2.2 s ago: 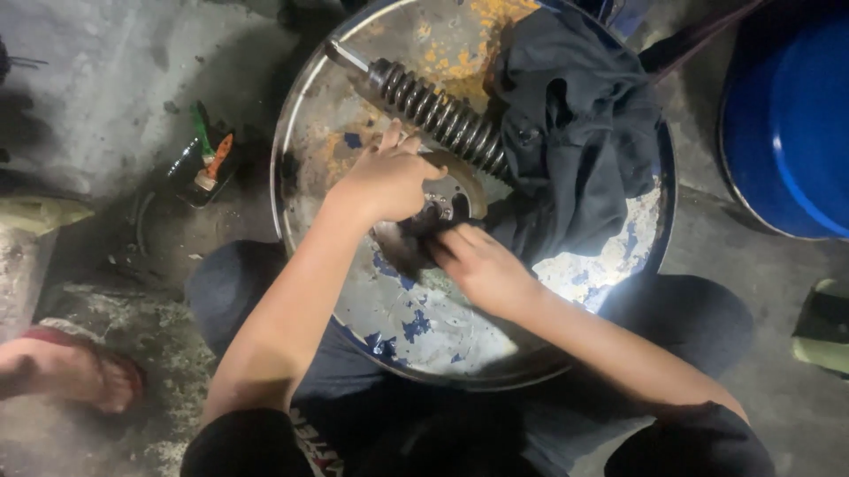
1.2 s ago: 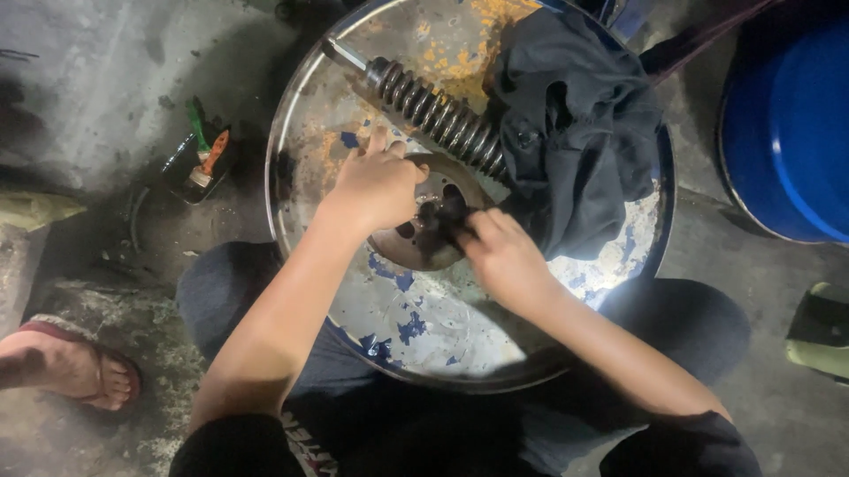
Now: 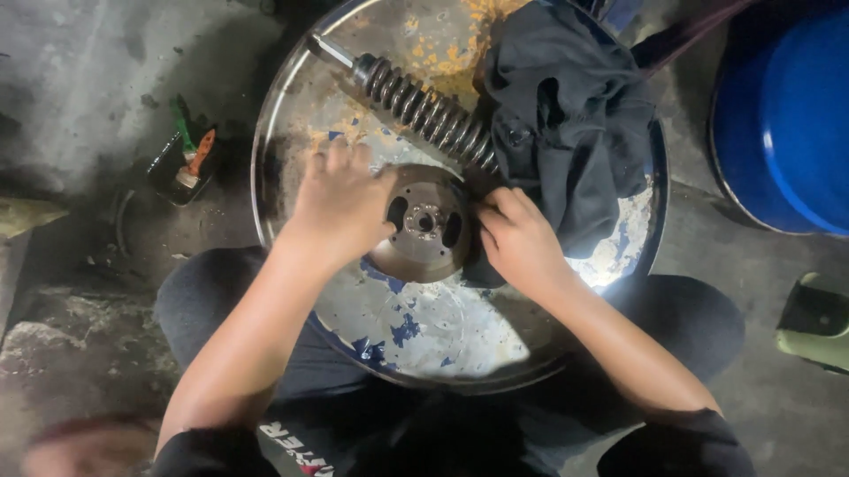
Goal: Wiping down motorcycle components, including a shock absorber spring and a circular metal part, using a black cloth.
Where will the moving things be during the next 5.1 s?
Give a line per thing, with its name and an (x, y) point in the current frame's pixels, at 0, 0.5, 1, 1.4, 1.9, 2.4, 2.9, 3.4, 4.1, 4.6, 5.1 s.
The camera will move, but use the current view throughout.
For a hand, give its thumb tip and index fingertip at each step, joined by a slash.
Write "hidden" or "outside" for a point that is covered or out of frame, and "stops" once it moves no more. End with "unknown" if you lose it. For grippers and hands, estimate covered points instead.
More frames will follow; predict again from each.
left hand: (393, 230)/(388, 178) (406, 242)/(407, 183) (417, 263)/(411, 182) (417, 264)/(404, 182) (411, 254)/(401, 194) (417, 241)/(397, 191) (417, 234)/(395, 193) (415, 238)/(403, 196) (415, 241)/(404, 196) (417, 239)/(405, 192) (414, 241)/(401, 199)
right hand: (481, 227)/(479, 215) (474, 253)/(472, 243) (475, 243)/(476, 238) (461, 208)/(461, 202) (439, 223)/(447, 219) (442, 222)/(451, 217) (444, 219)/(447, 216) (440, 216)/(441, 216) (440, 223)/(446, 224) (451, 223)/(452, 223) (439, 217)/(439, 216)

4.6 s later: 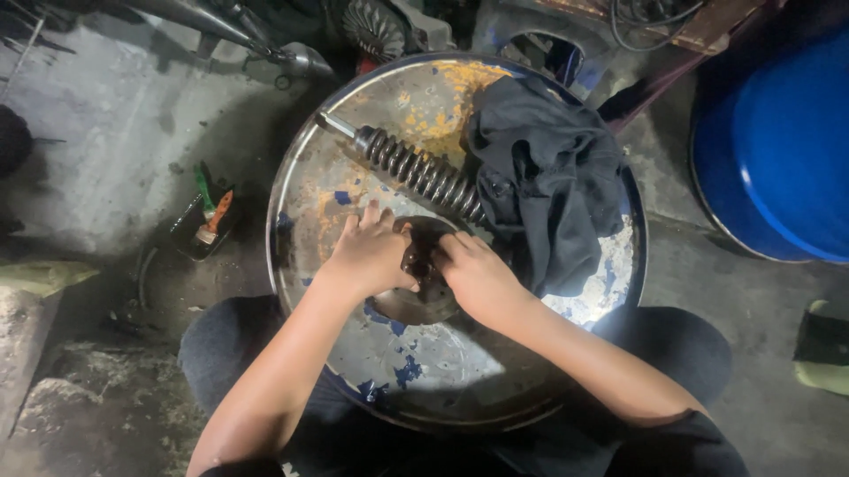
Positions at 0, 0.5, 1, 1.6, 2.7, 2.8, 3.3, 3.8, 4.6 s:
left hand: (413, 282)/(402, 240) (411, 284)/(399, 247) (413, 285)/(401, 246) (414, 285)/(401, 246) (412, 284)/(399, 250) (412, 282)/(396, 254) (414, 290)/(402, 243) (413, 288)/(404, 228) (400, 254)/(401, 235)
right hand: (445, 267)/(446, 267) (434, 262)/(434, 261) (440, 266)/(440, 261) (438, 265)/(438, 261) (430, 265)/(434, 266) (435, 268)/(438, 267) (436, 261)/(436, 261) (466, 299)/(462, 296) (444, 302)/(455, 262)

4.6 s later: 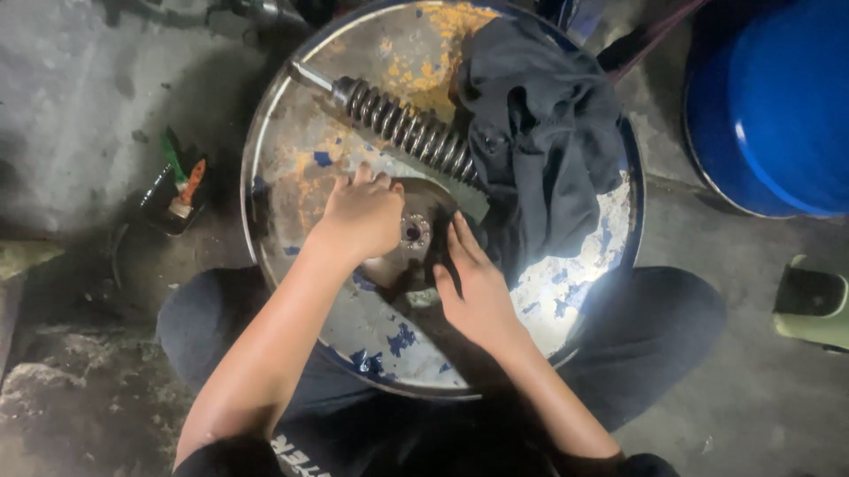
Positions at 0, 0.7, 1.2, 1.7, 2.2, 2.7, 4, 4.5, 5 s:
round metal clutch bell: (413, 233) (419, 230) (423, 228) (415, 220) (410, 212) stops
left hand: (390, 218)/(391, 199) (395, 276)/(397, 198) (390, 272)/(401, 196) (395, 265)/(395, 178) (398, 257)/(385, 174) (400, 257)/(384, 174) (406, 260)/(379, 176) stops
right hand: (439, 267)/(449, 225) (438, 279)/(447, 232) (432, 284)/(447, 232) (427, 271)/(444, 215) (418, 266)/(442, 214) (425, 265)/(444, 212) (412, 261)/(439, 212) (416, 249)/(439, 200) (417, 241)/(437, 196)

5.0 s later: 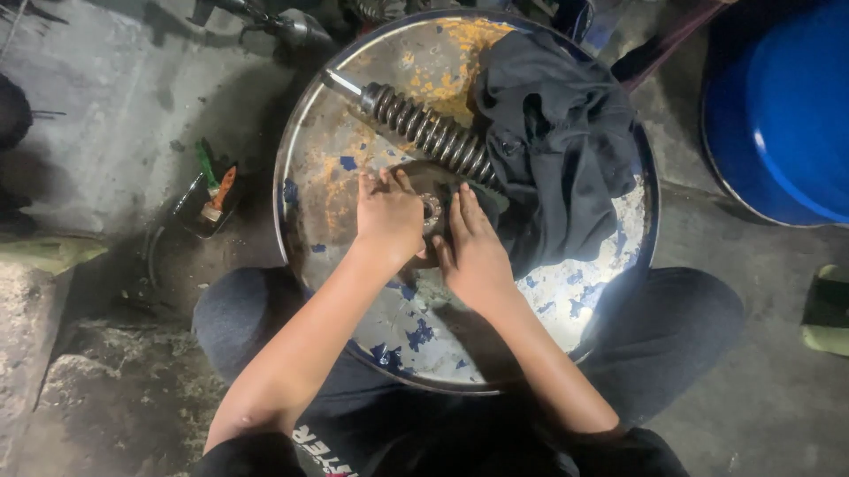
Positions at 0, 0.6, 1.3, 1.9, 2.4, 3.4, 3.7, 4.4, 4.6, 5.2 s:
left hand: (419, 260)/(397, 177) (416, 261)/(396, 177) (418, 260)/(399, 189) (418, 258)/(400, 199) (418, 262)/(400, 210) (415, 256)/(402, 209) (418, 257)/(401, 212) (407, 262)/(402, 195) stops
right hand: (435, 240)/(453, 197) (435, 255)/(455, 209) (437, 257)/(459, 211) (433, 265)/(453, 214) (438, 267)/(462, 219) (441, 229)/(460, 191) (433, 225)/(454, 179) (457, 258)/(464, 210) (453, 287)/(462, 242) (437, 286)/(460, 236)

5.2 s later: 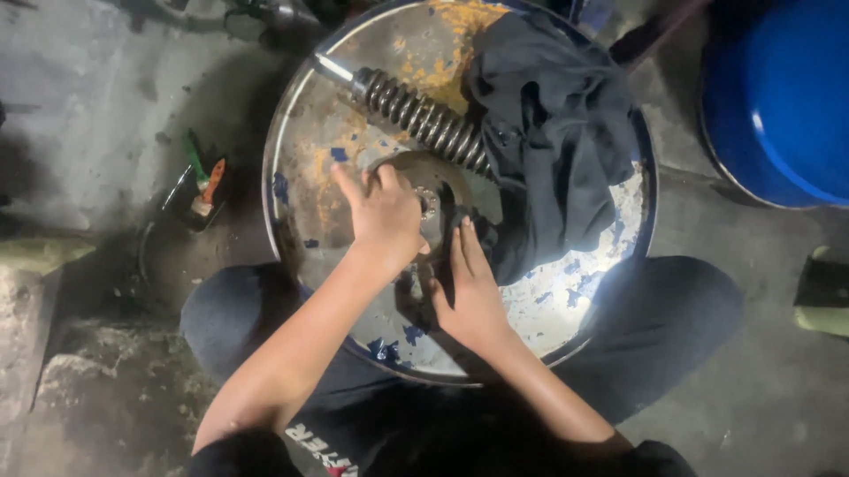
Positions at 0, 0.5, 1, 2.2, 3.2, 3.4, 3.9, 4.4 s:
left hand: (420, 248)/(392, 185) (384, 228)/(383, 164) (398, 235)/(407, 168) (392, 238)/(400, 170) stops
right hand: (432, 280)/(455, 229) (443, 255)/(455, 210) (435, 275)/(434, 231) (430, 291)/(423, 248) (412, 252)/(416, 204) (419, 278)/(424, 223) (421, 293)/(422, 237) (429, 279)/(421, 237)

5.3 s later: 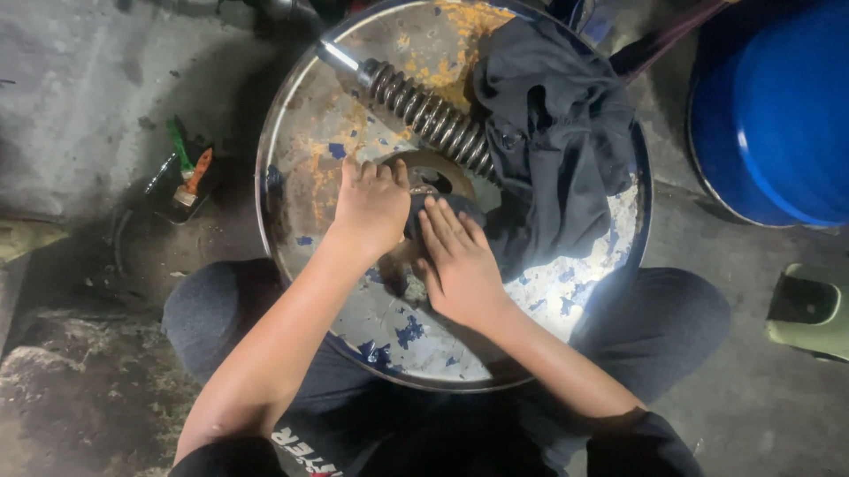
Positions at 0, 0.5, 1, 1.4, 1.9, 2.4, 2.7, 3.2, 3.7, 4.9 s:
left hand: (395, 233)/(395, 167) (397, 235)/(395, 166) (401, 234)/(395, 166) (403, 236)/(394, 167) (404, 235)/(393, 166) (406, 235)/(390, 169) (407, 237)/(388, 170) (405, 239)/(388, 170) (407, 237)/(390, 171) (414, 230)/(383, 197)
right hand: (418, 261)/(421, 214) (415, 257)/(417, 211) (434, 251)/(444, 204) (428, 264)/(446, 214) (435, 243)/(450, 193) (442, 230)/(469, 184) (433, 266)/(467, 220) (427, 290)/(456, 239) (420, 280)/(455, 228) (430, 278)/(458, 226)

